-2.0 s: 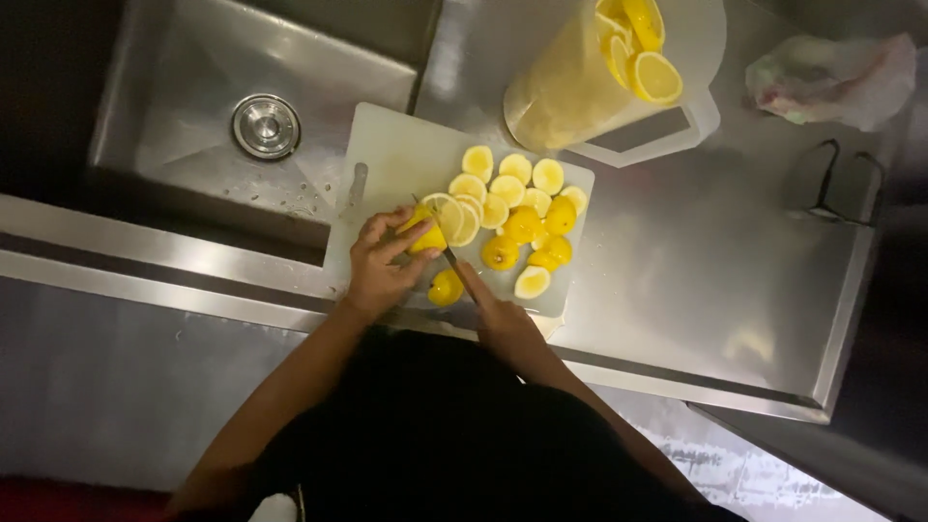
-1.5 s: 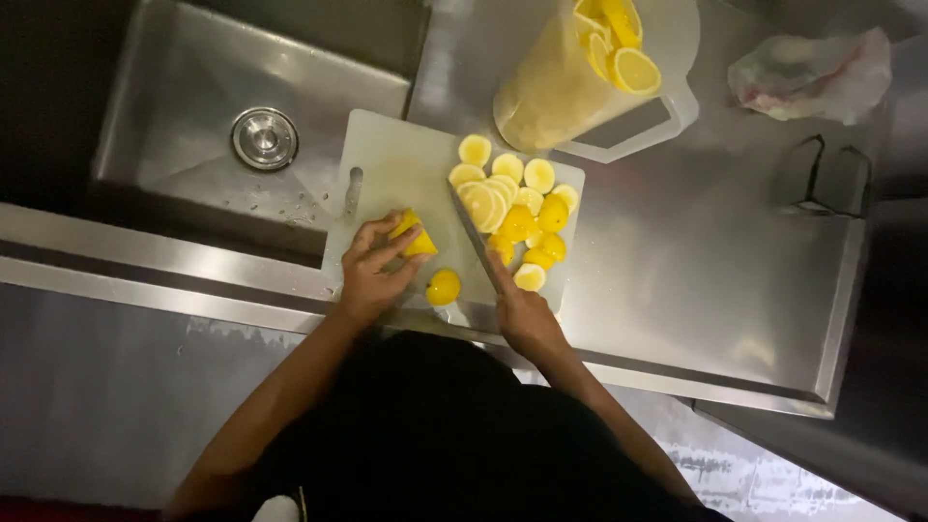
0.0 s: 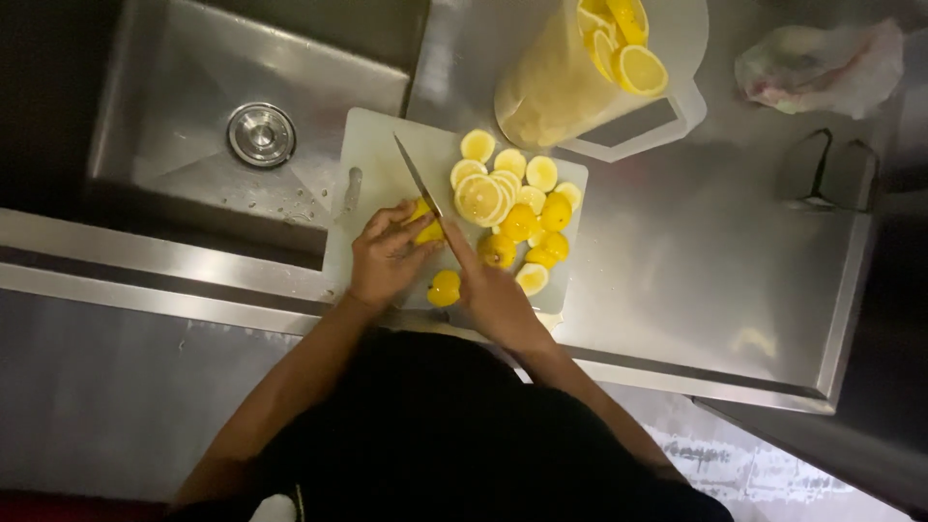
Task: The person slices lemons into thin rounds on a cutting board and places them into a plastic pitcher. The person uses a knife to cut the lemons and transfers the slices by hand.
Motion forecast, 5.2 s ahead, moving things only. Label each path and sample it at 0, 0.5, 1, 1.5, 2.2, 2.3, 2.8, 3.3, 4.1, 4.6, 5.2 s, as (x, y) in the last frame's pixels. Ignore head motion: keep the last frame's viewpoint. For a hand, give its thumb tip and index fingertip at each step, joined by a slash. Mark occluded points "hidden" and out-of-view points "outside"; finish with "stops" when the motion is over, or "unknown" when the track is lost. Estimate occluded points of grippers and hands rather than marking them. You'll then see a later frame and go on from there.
kitchen knife: (434, 207) (436, 217) (446, 234) (455, 256) (473, 279) (471, 279) (467, 275) (446, 249) (439, 238) (439, 244) (472, 266)
right hand: (460, 281)/(449, 217) (463, 283)/(450, 225) (476, 296)/(460, 240) (480, 315)/(463, 257) (501, 343)/(483, 288) (502, 348)/(486, 292) (497, 335)/(473, 293) (478, 317)/(462, 254) (465, 304)/(450, 241) (455, 304)/(451, 242) (501, 330)/(486, 274)

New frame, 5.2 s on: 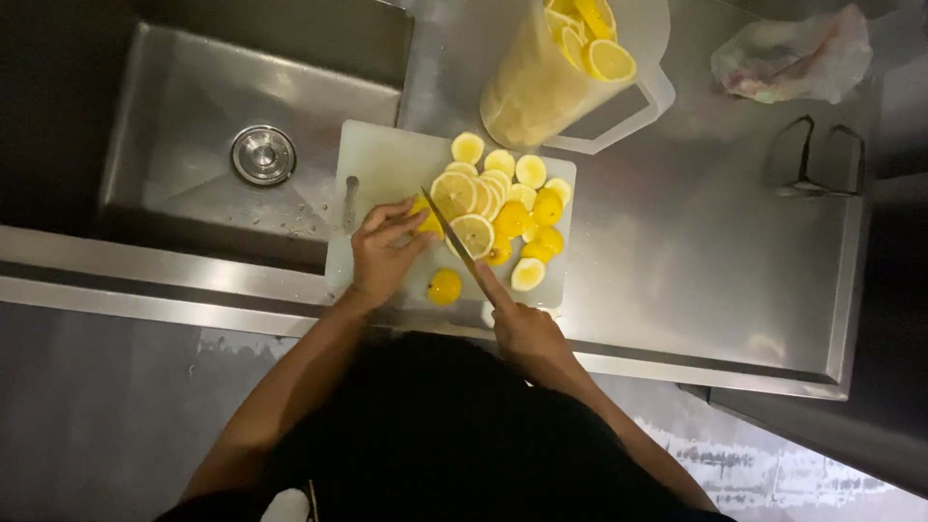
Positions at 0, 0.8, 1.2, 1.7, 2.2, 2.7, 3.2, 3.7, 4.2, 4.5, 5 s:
kitchen knife: (463, 254) (427, 202) (442, 233) (448, 249) (462, 257) (462, 264) (420, 205) (422, 211) (428, 227) (458, 248) (455, 261)
right hand: (494, 314)/(477, 261) (456, 269)/(442, 210) (465, 294)/(456, 240) (471, 308)/(455, 247) (490, 318)/(473, 263) (495, 331)/(473, 278) (451, 274)/(436, 215) (446, 278)/(430, 221) (436, 300)/(437, 230) (488, 310)/(471, 254) (487, 324)/(467, 270)

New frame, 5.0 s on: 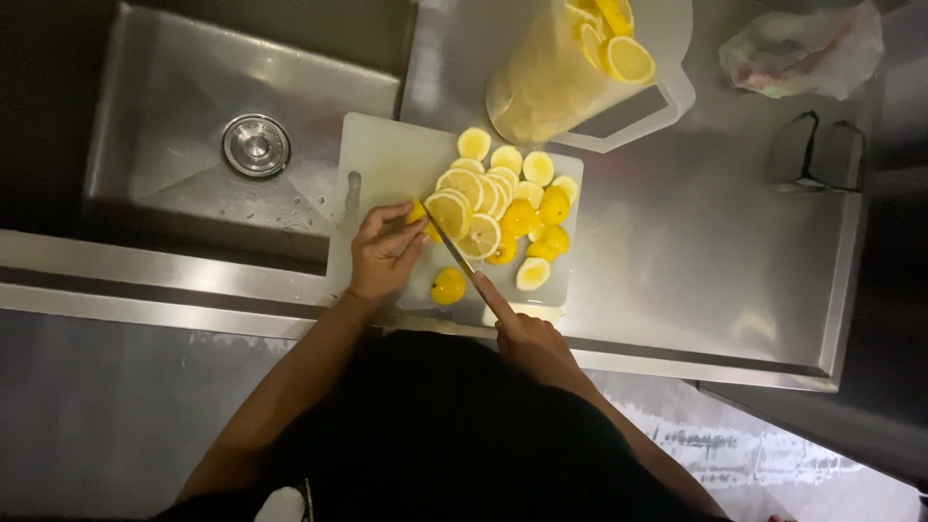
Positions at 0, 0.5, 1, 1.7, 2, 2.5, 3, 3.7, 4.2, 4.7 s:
kitchen knife: (464, 265) (422, 208) (423, 211) (451, 257) (462, 272) (467, 272) (439, 233) (437, 243) (483, 247) (538, 279)
yellow lemon piece: (422, 220) (419, 221) (419, 216) (421, 227) (419, 226) (423, 218) (419, 219) (423, 226) (419, 260) (425, 262)
left hand: (424, 234)/(423, 219) (422, 233)/(420, 219) (424, 231)/(419, 217) (423, 234)/(419, 221) (421, 234)/(416, 221) (426, 231)/(421, 217) (425, 228)/(421, 216) (426, 226)/(419, 215) (439, 257)/(441, 247) (463, 242)/(459, 140)
right hand: (496, 330)/(476, 275) (455, 276)/(438, 220) (450, 274)/(435, 221) (499, 320)/(469, 266) (500, 329)/(479, 274) (498, 333)/(479, 276) (468, 300)/(452, 237) (444, 293)/(432, 229) (503, 298)/(493, 234) (546, 332)/(549, 266)

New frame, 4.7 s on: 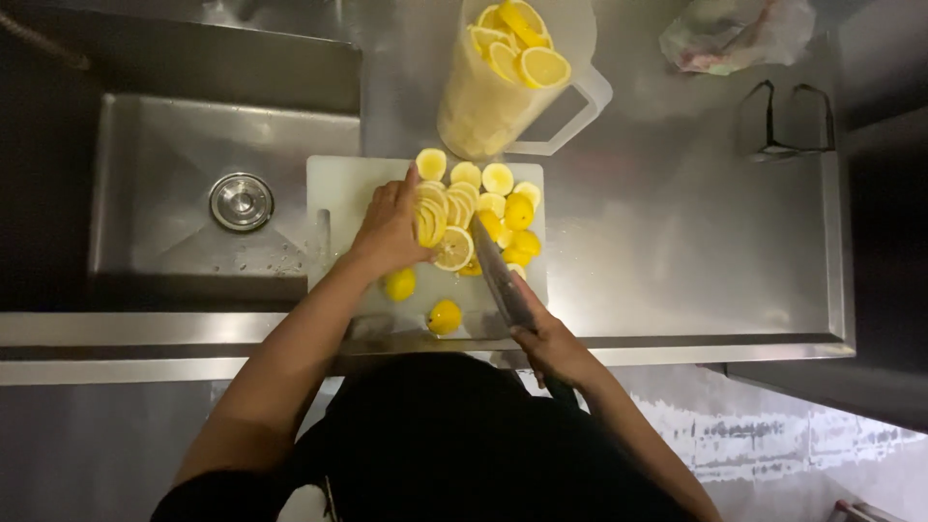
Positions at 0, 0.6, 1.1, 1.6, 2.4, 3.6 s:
kitchen knife: (502, 284) (498, 298) (468, 311) (547, 209) (560, 265) (485, 255)
bunch of thin lemon slices: (442, 219) (437, 245) (427, 266) (487, 131) (519, 15) (519, 15)
left hand: (433, 260)/(413, 166) (435, 271)/(432, 214) (446, 279)/(421, 247) (496, 140)/(488, 77) (438, 114)/(434, 69) (277, 388)/(275, 384)
right hand: (517, 334)/(511, 270) (529, 351)/(513, 292) (507, 363)/(477, 302) (581, 270)/(561, 207) (569, 287)/(565, 247) (503, 290)/(508, 265)

